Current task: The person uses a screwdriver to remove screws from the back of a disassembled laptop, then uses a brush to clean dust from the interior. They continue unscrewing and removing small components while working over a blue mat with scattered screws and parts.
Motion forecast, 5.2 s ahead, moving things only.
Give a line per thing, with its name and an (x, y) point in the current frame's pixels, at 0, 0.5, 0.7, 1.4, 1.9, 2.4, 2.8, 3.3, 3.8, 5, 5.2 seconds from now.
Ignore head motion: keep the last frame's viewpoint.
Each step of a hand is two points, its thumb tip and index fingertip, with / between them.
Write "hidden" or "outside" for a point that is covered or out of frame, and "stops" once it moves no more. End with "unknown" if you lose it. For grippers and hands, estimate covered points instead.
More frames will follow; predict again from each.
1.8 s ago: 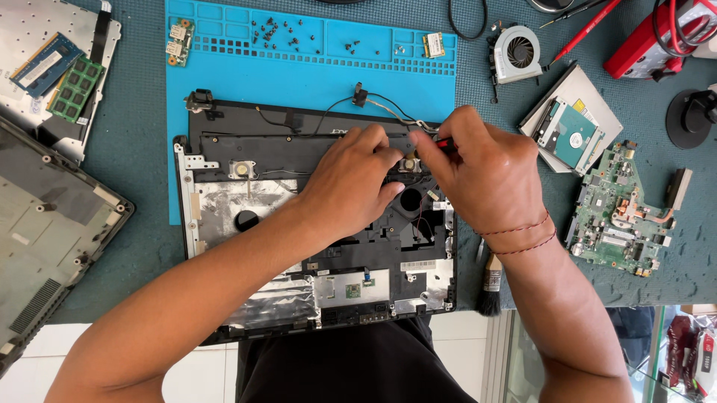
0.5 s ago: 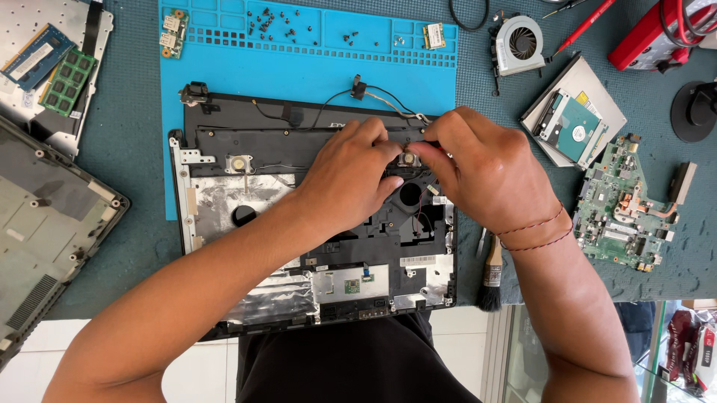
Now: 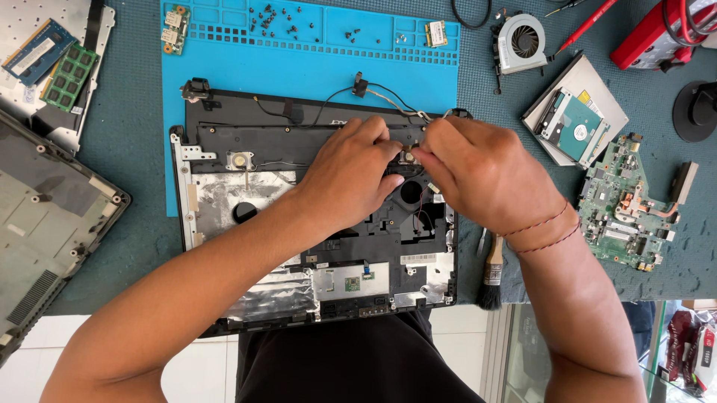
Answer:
red and black screwdriver: (439, 143) (442, 144) (456, 137) (419, 148) (418, 151) (415, 149) (426, 145) (442, 138) (442, 142) (436, 147) (444, 136)
left hand: (399, 182)/(391, 162) (399, 183)/(399, 154) (398, 183)/(401, 151) stops
right hand: (418, 151)/(441, 157) (422, 154)/(439, 124) (433, 137)/(445, 104) (420, 153)/(440, 150) (421, 165)/(456, 155) (425, 156)/(439, 151) (454, 152)/(428, 154) (423, 151)/(440, 128) (425, 143)/(428, 136) (431, 150)/(422, 144) (429, 143)/(438, 116)

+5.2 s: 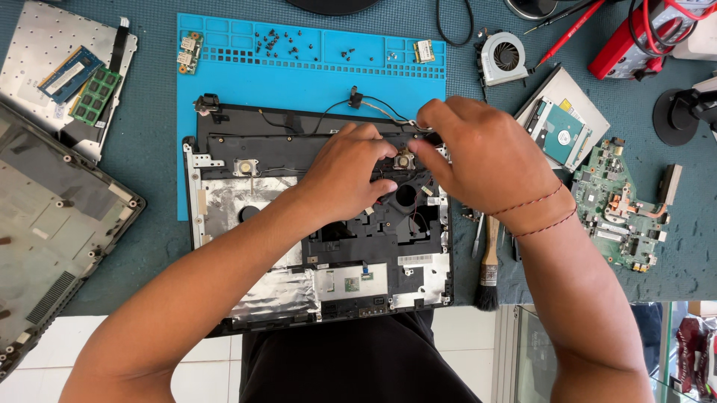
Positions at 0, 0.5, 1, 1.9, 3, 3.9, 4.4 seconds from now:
red and black screwdriver: (431, 139) (432, 139) (423, 147) (439, 139) (430, 147) (439, 157) (470, 184)
left hand: (395, 186)/(393, 155) (386, 188)/(395, 156) (371, 175)/(395, 162) (372, 176)/(394, 157) (374, 175)/(393, 155) (374, 176)/(394, 151) (398, 186)/(404, 179)
right hand: (418, 145)/(425, 121) (419, 144)/(420, 129) (427, 153)/(410, 143) (424, 144)/(432, 132) (434, 153)/(422, 144) (441, 159)/(426, 153) (479, 186)/(496, 177)

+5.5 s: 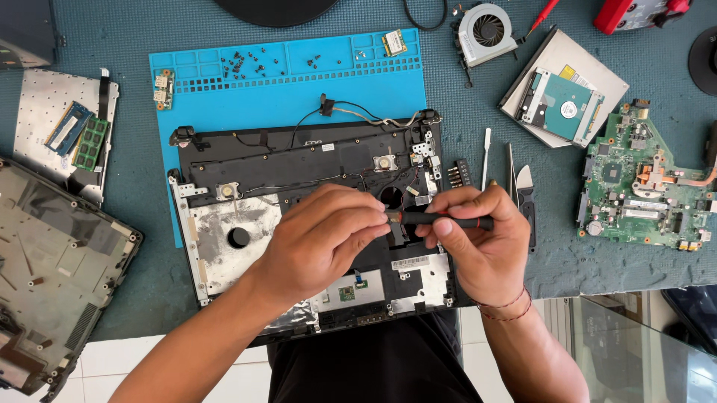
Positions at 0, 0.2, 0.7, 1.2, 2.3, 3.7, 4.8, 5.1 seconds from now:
red and black screwdriver: (437, 218) (434, 216) (431, 213) (425, 214) (467, 109) (459, 127) (426, 142) (426, 142)
left hand: (384, 223)/(386, 220) (381, 221)/(383, 214) (383, 217)/(387, 210) (381, 212)/(381, 194) (374, 165)/(386, 154) (382, 161)/(384, 162) (370, 165)/(377, 163) (376, 163)/(377, 162)
right hand: (443, 223)/(459, 220) (439, 226)/(459, 224) (442, 216)/(456, 217) (440, 214)/(452, 221) (464, 124)/(470, 117) (444, 135)/(457, 121) (389, 166)/(394, 170) (390, 168)/(393, 170)

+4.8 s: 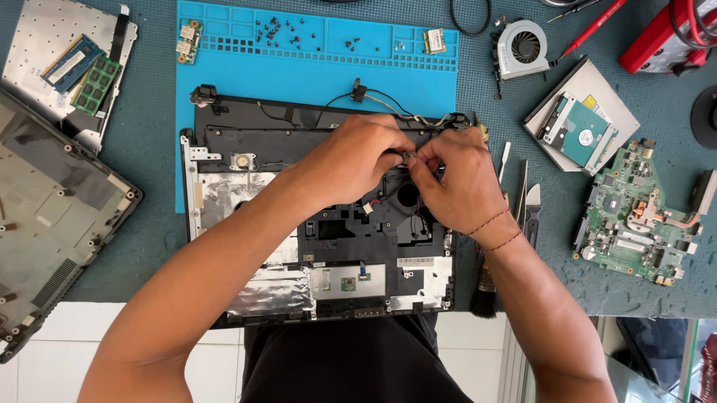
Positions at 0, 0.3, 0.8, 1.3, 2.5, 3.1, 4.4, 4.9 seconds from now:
wooden-handled brush: (486, 276) (486, 276) (486, 276) (486, 276) (506, 264) (458, 164) (464, 179) (437, 223)
small wired laptop speaker: (408, 160) (407, 159) (405, 161) (380, 159) (381, 163) (367, 161) (376, 163) (381, 160)
left hand: (400, 157)/(406, 157) (405, 156)/(407, 155) (401, 178)/(408, 154) (373, 168)/(381, 146) (369, 172)/(380, 155) (356, 169)/(368, 152) (365, 169)/(373, 154) (370, 167)/(379, 151)
right hand: (415, 162)/(419, 166) (416, 163)/(419, 166) (413, 162)/(418, 166) (424, 187)/(423, 183) (518, 254)/(525, 264) (442, 164)/(445, 159) (463, 189)/(470, 174) (430, 216)/(440, 225)

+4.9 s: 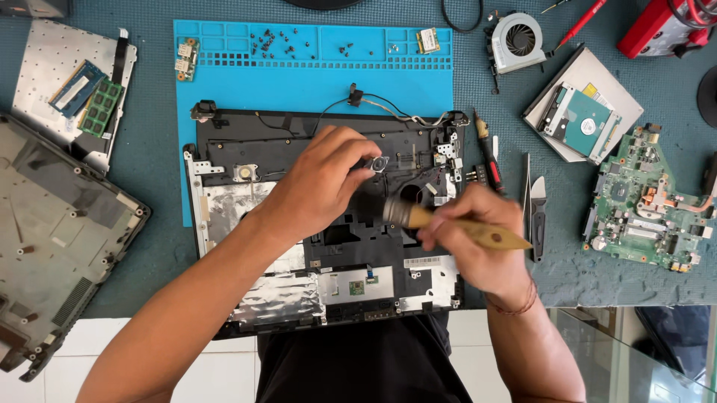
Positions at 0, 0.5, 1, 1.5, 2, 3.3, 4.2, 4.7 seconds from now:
wooden-handled brush: (441, 222) (452, 205) (455, 204) (444, 223) (449, 176) (444, 158) (441, 172) (464, 150)
small wired laptop speaker: (379, 163) (378, 167) (377, 171) (376, 175) (368, 166) (363, 173) (363, 171) (367, 164)
left hand: (369, 170)/(377, 154) (371, 168)/(377, 160) (371, 167)/(374, 168) (373, 165)/(377, 169) (363, 165)/(366, 161) (358, 174)/(360, 169) (358, 172)/(362, 167) (366, 174)/(366, 160)
right hand: (431, 217)/(442, 225) (454, 200)/(461, 210) (460, 197)/(464, 205) (429, 222)/(441, 223) (430, 175)/(436, 167) (426, 157)/(427, 150) (422, 184)/(424, 185) (462, 144)/(457, 138)

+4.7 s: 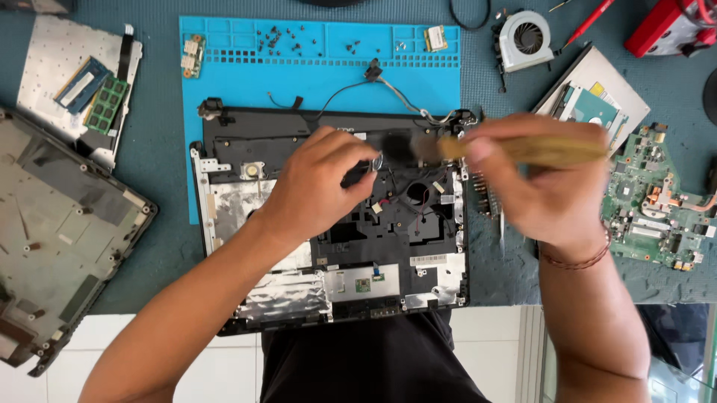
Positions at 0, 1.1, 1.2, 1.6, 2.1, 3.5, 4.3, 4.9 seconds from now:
red and black screwdriver: (501, 138) (501, 138) (501, 138) (501, 138) (501, 138) (506, 148) (504, 153) (506, 148)
wooden-handled brush: (476, 149) (516, 175) (520, 162) (462, 182) (547, 230) hidden hidden hidden
small wired laptop speaker: (375, 162) (385, 166) (384, 168) (378, 168) (407, 160) (411, 155) (407, 157) (401, 158)
left hand: (374, 172)/(374, 158) (380, 172)/(382, 162) (379, 174)/(383, 165) (376, 179)/(368, 171) (409, 171)/(418, 147) (408, 165)/(424, 139) (399, 166)/(420, 139) (394, 166)/(409, 143)
right hand: (474, 143)/(469, 137) (524, 177)/(516, 165) (515, 158)/(516, 150) (442, 183)/(428, 173) (540, 220)/(554, 210) (499, 163)/(506, 156) (496, 171)/(507, 162) (505, 157)/(507, 165)

